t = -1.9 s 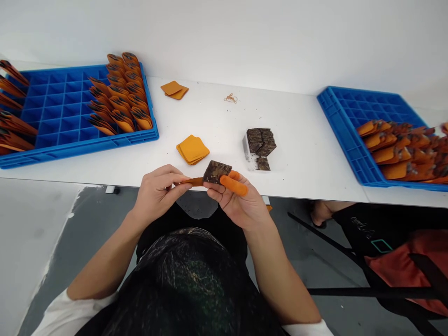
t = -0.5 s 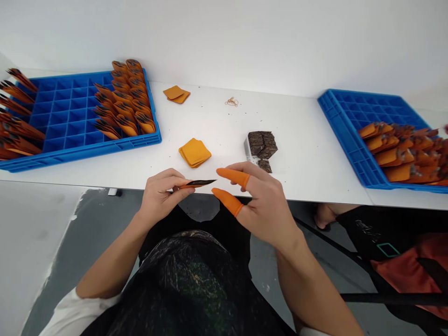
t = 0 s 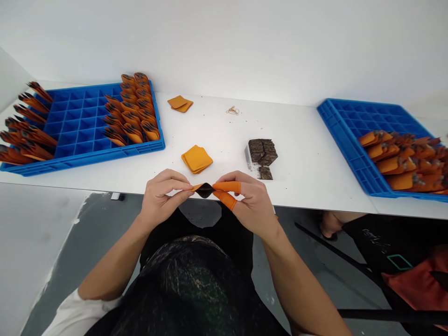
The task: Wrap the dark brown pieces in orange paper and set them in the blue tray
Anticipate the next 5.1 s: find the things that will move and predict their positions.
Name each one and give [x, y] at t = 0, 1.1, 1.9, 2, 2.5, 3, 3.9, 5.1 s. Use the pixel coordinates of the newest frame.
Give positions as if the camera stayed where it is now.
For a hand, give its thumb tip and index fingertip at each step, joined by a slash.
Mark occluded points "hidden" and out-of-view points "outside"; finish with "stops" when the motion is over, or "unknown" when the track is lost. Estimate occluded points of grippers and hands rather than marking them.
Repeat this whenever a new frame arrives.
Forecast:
orange paper pouch: [204, 189] [111, 94] [120, 102] [120, 102] [119, 108] hidden hidden hidden
dark brown square piece: [265, 173] [265, 173] [265, 173] [265, 173] [265, 173] [265, 173] [277, 164] [211, 193]
left hand: [192, 190]/[193, 189] [102, 86]/[105, 86] [112, 96]/[119, 99] [113, 98]/[120, 102] [122, 98]/[119, 99] [164, 150]/[161, 144] [180, 169]/[179, 165] [200, 192]/[197, 198]
right hand: [217, 188]/[211, 187] [228, 182]/[228, 178] [229, 181]/[227, 178] [228, 181]/[228, 178] [228, 180]/[229, 179] [250, 182]/[247, 182] [279, 165]/[279, 165] [212, 202]/[214, 201]

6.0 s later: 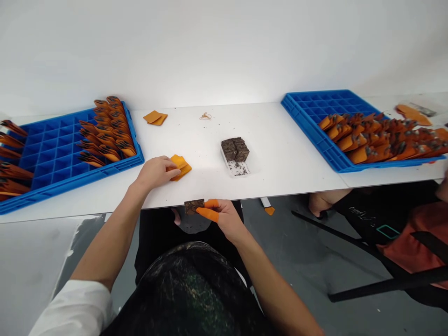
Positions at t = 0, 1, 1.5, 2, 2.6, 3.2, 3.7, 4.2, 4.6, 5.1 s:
dark brown square piece: [195, 205] [203, 190] [171, 189] hidden hidden hidden hidden hidden hidden hidden
orange paper pouch: [178, 163] [167, 178] [170, 189] [165, 193] [172, 194] [163, 195] [67, 110] [95, 124] stops
left hand: [179, 170]/[177, 172] [167, 185]/[157, 191] [169, 197]/[162, 201] [166, 197]/[165, 198] [159, 197]/[160, 196] [152, 197]/[158, 198] [51, 107]/[61, 108] [83, 120]/[90, 122] [83, 119]/[89, 122] [90, 125]/[97, 127]
right hand: [195, 213]/[200, 213] [203, 196]/[210, 198] [183, 187]/[191, 195] [176, 195]/[177, 190] [182, 192]/[178, 193] [172, 193]/[170, 196] [197, 187]/[195, 181] stops

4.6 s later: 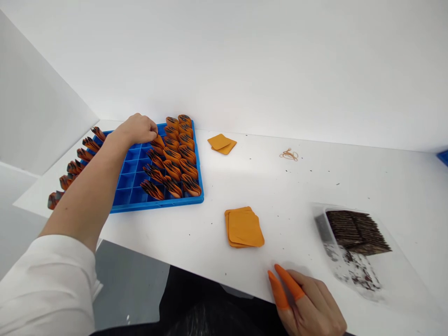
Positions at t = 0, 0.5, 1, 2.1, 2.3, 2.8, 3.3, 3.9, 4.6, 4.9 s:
orange paper pouch: [158, 141] [160, 142] [161, 145] [159, 142] [159, 142] [154, 143] [149, 143] [145, 138] [138, 136] [145, 143]
left hand: [151, 136]/[154, 137] [155, 143]/[160, 143] [159, 142]/[163, 146] [156, 136]/[161, 139] [157, 138]/[163, 141] unknown

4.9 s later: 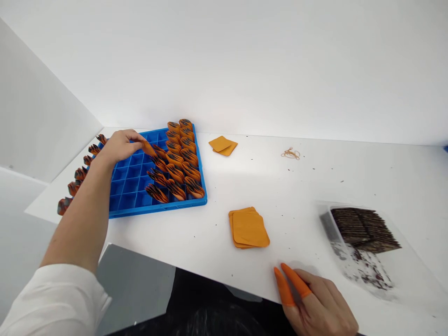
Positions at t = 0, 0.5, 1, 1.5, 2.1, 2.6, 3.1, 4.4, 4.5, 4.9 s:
orange paper pouch: [148, 148] [146, 142] [159, 150] [161, 153] [158, 152] stops
left hand: [142, 146]/[147, 146] [140, 140]/[145, 139] [157, 147]/[160, 148] [159, 151]/[161, 150] [158, 142]/[158, 138] [158, 142]/[156, 143] [154, 150]/[153, 145] [159, 144]/[155, 145] [159, 143]/[155, 144] [143, 135]/[140, 137]

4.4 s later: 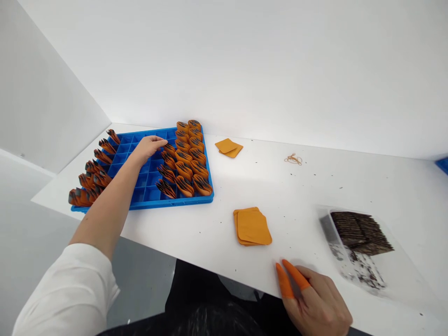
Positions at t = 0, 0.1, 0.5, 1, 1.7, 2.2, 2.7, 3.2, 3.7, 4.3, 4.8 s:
dark brown square piece: hidden hidden hidden hidden [369, 247] [373, 252] [424, 311] [387, 325] [388, 284] [422, 257] [333, 205]
orange paper pouch: [253, 226] [253, 226] [253, 226] [253, 226] [253, 226] [253, 226] [254, 226] [250, 219] [249, 216] [256, 218] [276, 195]
left hand: [169, 142]/[164, 143] [169, 141]/[164, 142] [156, 132]/[152, 134] [228, 260]/[226, 255] [221, 256]/[235, 243] [220, 248]/[221, 244] [267, 252]/[257, 232] [263, 243]/[253, 228] [257, 231]/[248, 225] [264, 223]/[257, 221] [289, 200]/[284, 199]
right hand: [281, 264]/[286, 264] [281, 264]/[286, 265] [280, 264]/[286, 270] [281, 273]/[277, 267] [391, 258]/[375, 244] [399, 265]/[381, 253] [447, 331]/[443, 323] outside/[396, 330] [398, 297]/[400, 289] [435, 268]/[447, 264] [340, 210]/[335, 207]

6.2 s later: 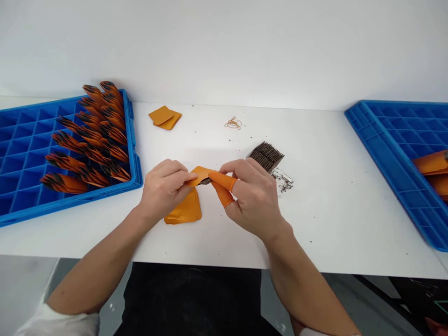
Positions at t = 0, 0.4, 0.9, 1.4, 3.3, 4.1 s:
orange paper pouch: [199, 175] [202, 174] [203, 170] [200, 172] [82, 121] [83, 126]
left hand: [195, 177]/[196, 180] [195, 182]/[192, 177] [190, 174]/[191, 174] [190, 174]/[192, 172] [70, 116]/[75, 117] [74, 120]/[80, 119]
right hand: [220, 180]/[214, 191] [215, 174]/[212, 177] [215, 171]/[212, 172] [214, 173]/[209, 174] [214, 173]/[214, 170] [214, 172]/[215, 171]

